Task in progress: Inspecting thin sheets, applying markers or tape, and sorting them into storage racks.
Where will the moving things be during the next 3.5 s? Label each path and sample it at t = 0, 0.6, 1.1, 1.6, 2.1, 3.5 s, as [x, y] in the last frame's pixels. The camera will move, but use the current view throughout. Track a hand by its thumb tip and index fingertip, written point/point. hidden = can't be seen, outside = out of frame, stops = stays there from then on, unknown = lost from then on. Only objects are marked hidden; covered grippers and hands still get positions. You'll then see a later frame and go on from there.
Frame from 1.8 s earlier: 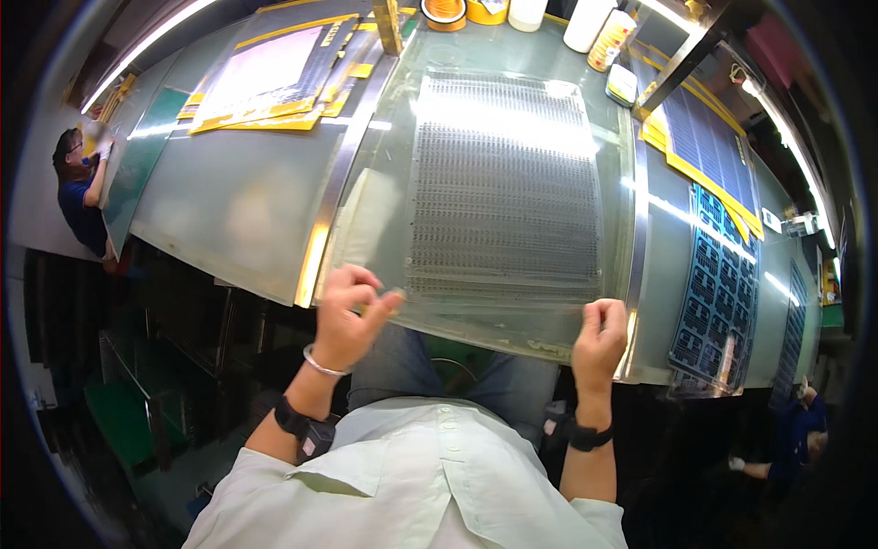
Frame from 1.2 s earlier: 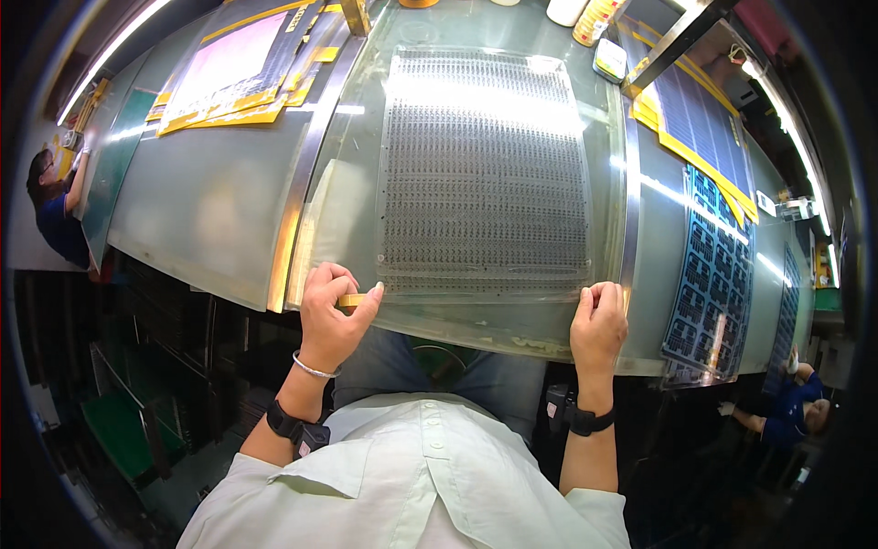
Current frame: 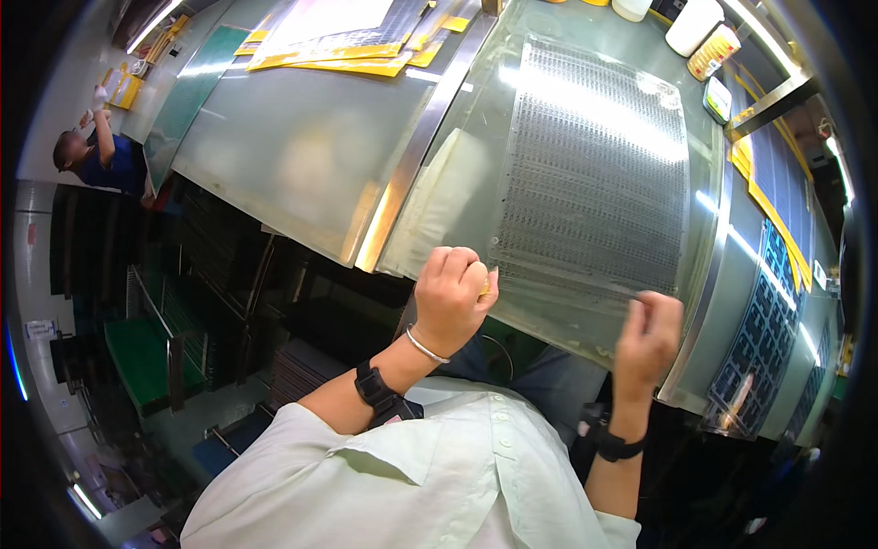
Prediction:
small yellowish tape roll: [483, 288] [481, 282] [488, 309] [465, 288] [459, 275] [489, 286]
left hand: [489, 275]/[478, 275] [487, 301]/[479, 294] [479, 320]/[489, 319] [493, 289]/[466, 293] [482, 270]/[455, 281] [493, 292]/[484, 285]
right hand: [641, 301]/[646, 303] [510, 269]/[517, 269] [531, 288]/[516, 295] [633, 310]/[636, 320] [664, 318]/[669, 324] [511, 274]/[518, 272]

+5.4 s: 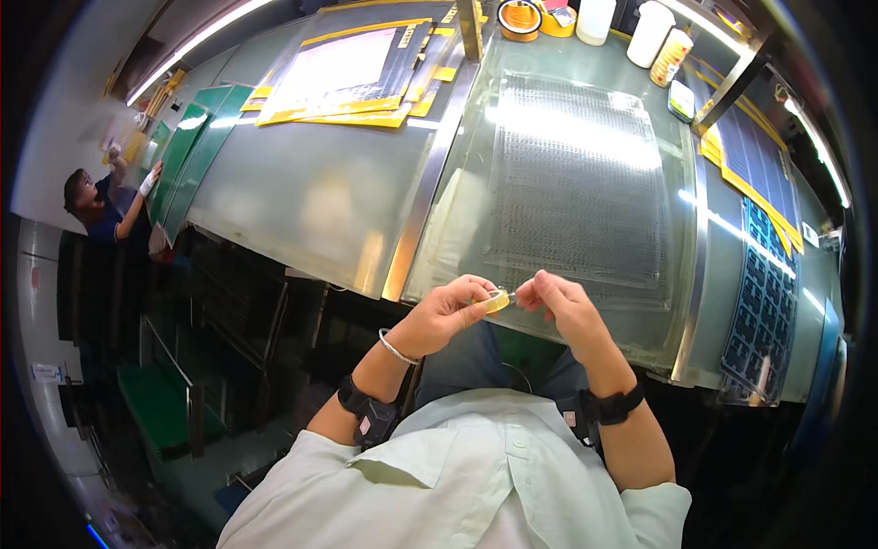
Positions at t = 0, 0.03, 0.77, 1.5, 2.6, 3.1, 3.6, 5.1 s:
small yellowish tape roll: [495, 301] [498, 300] [533, 299] [471, 240] [474, 246] [475, 264] [475, 281] [485, 257]
left hand: [485, 309]/[494, 310] [487, 310]/[495, 311] [516, 319]/[515, 321] [467, 251]/[442, 260] [481, 255]/[469, 255] [498, 275]/[483, 266] [494, 291]/[492, 284] [486, 263]/[461, 271]
right hand: [537, 278]/[522, 295] [536, 279]/[522, 297] [543, 302]/[544, 312] [651, 280]/[655, 284] [657, 281]/[662, 282] [512, 263]/[515, 261] [514, 254]/[520, 254] [652, 288]/[657, 293]

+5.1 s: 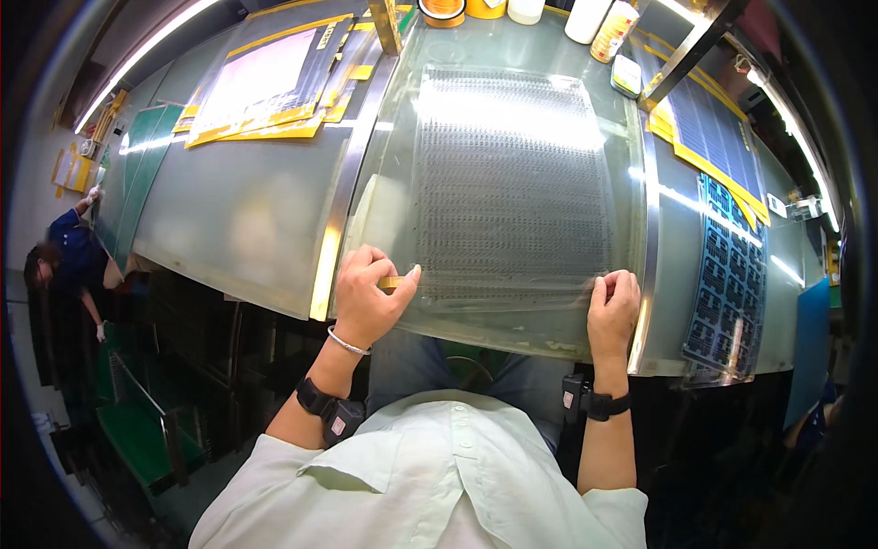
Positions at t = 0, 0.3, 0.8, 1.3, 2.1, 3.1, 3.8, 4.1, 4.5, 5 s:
small yellowish tape roll: [390, 283] [396, 281] [410, 281] [412, 287] [315, 189] [338, 84] stops
transparent patterned film sheet: [513, 181] [513, 181] [513, 181] [513, 181] [513, 181] [520, 185] [492, 256] [206, 196] [245, 205] [237, 212]
left hand: [412, 273]/[387, 284] [414, 273]/[393, 283] [424, 272]/[411, 272] [432, 284]/[417, 273] [336, 195]/[327, 188] [481, 289]/[470, 233] [416, 255]/[418, 202] [225, 251]/[214, 232] [252, 228]/[241, 239] [342, 429]/[347, 430]
right hand: [601, 281]/[607, 285] [604, 282]/[612, 282] [607, 283]/[612, 283] [439, 268]/[446, 265] [456, 305]/[452, 276] [606, 262]/[609, 262] [635, 312]/[631, 295] [532, 308]/[521, 276] [505, 349]/[497, 336] [456, 370]/[454, 357]

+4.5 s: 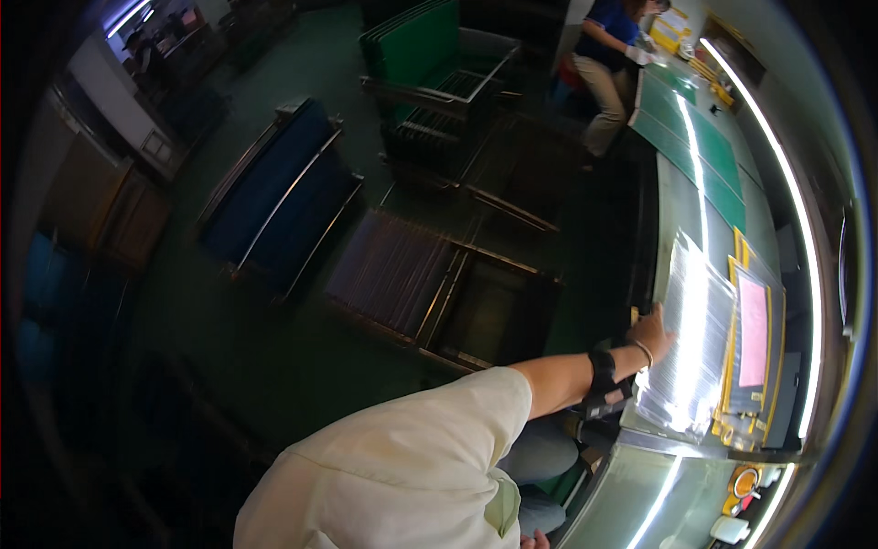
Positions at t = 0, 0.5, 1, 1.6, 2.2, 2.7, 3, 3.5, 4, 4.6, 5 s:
transparent patterned film sheet: [686, 336] [682, 329] [682, 329] [682, 329] [682, 329] [682, 329] [682, 329] [682, 329] [682, 329] [682, 329] [673, 354]
copper-edged pale blue panel: hidden [421, 276] [421, 276] [423, 274] [428, 280] [418, 231] [467, 235] [617, 417] [584, 536] [600, 535] [600, 535]
left hand: [665, 333]/[656, 311] [403, 310]/[398, 312] [423, 300]/[420, 301] [418, 297]/[416, 299] [425, 297]/[421, 297] [401, 238]/[391, 247] [415, 245]/[413, 260] [514, 398]/[501, 412] [511, 537]/[509, 538] [608, 369]/[590, 377] [622, 347]/[608, 356]
right hand: [536, 538]/[541, 528] [517, 499]/[522, 492] [519, 501]/[522, 498] [522, 496]/[524, 493] [520, 500]/[521, 498] [527, 470]/[526, 467] [506, 390]/[491, 376] [577, 522]/[594, 503] outside outside [603, 502]/[613, 494]

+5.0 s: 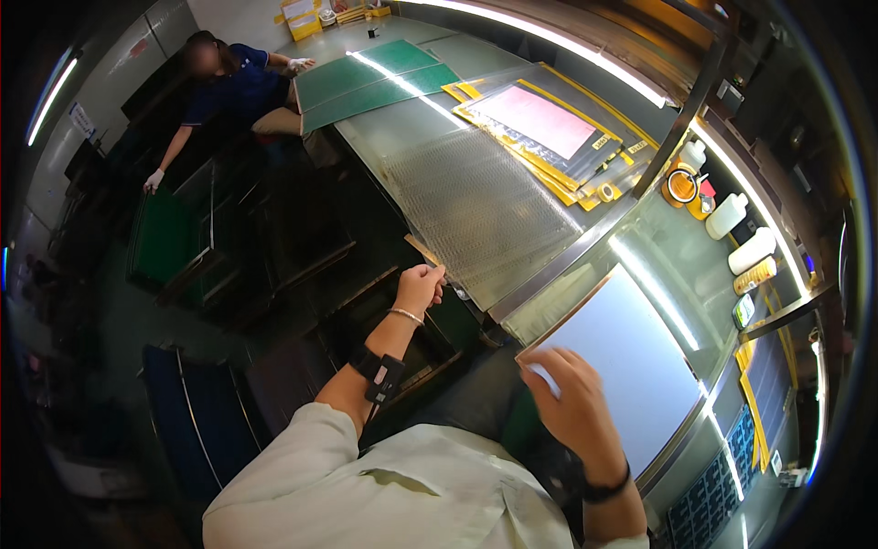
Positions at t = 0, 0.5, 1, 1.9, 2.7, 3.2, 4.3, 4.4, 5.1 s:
transparent patterned film sheet: [487, 220] [478, 214] [468, 218] [645, 146] [586, 175] [593, 361] [616, 380] stops
transparent patterned film sheet: hidden hidden hidden [472, 203] [480, 221] stops
left hand: [442, 265]/[441, 282] [432, 275]/[437, 285] [442, 275]/[454, 287] [442, 252]/[448, 267] [515, 210]/[528, 187] [500, 308]/[509, 307] [516, 364]/[517, 343] [516, 361]/[519, 337] [516, 351]/[515, 342]
right hand: [529, 376]/[529, 362] [440, 297]/[446, 286] [449, 262]/[451, 276] [764, 156]/[755, 148] [760, 355]/[730, 332] [604, 492]/[586, 480] [613, 494]/[612, 500] stops

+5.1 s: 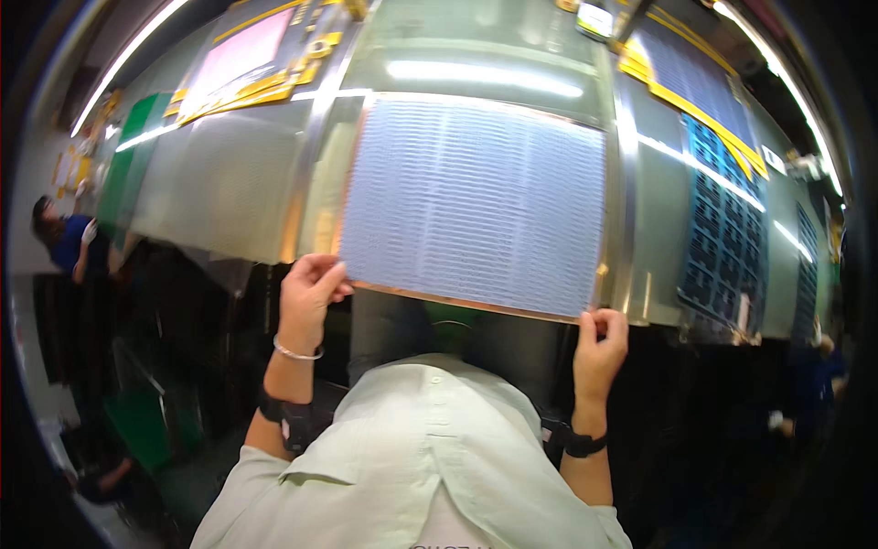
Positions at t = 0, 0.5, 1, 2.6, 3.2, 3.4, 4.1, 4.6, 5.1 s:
transparent patterned film sheet: [475, 200] [476, 196] [479, 196] [480, 212] [480, 212] [456, 200] hidden hidden hidden
transparent patterned film sheet: [233, 192] [233, 192] [233, 192] [233, 192] [233, 192] [233, 192] [259, 175] [312, 186] [373, 187]
copper-edged pale blue panel: [475, 203] [475, 198] [478, 198] [480, 212] [480, 212] [458, 203] [536, 175] [489, 182] [489, 182]
left hand: [344, 264]/[342, 255] [351, 269]/[347, 252] [350, 273]/[337, 254] [432, 186]/[428, 139] [375, 186]/[372, 152] [267, 219]/[263, 192] [249, 263]/[262, 271] [312, 280]/[322, 280] [240, 265]/[237, 248]
right hand: [592, 315]/[597, 323] [601, 315]/[603, 325] [597, 324]/[610, 296] [570, 350]/[572, 302] [593, 322]/[581, 303] [630, 278]/[617, 274] [677, 116]/[653, 124] [375, 264]/[383, 254] [427, 280]/[425, 273]

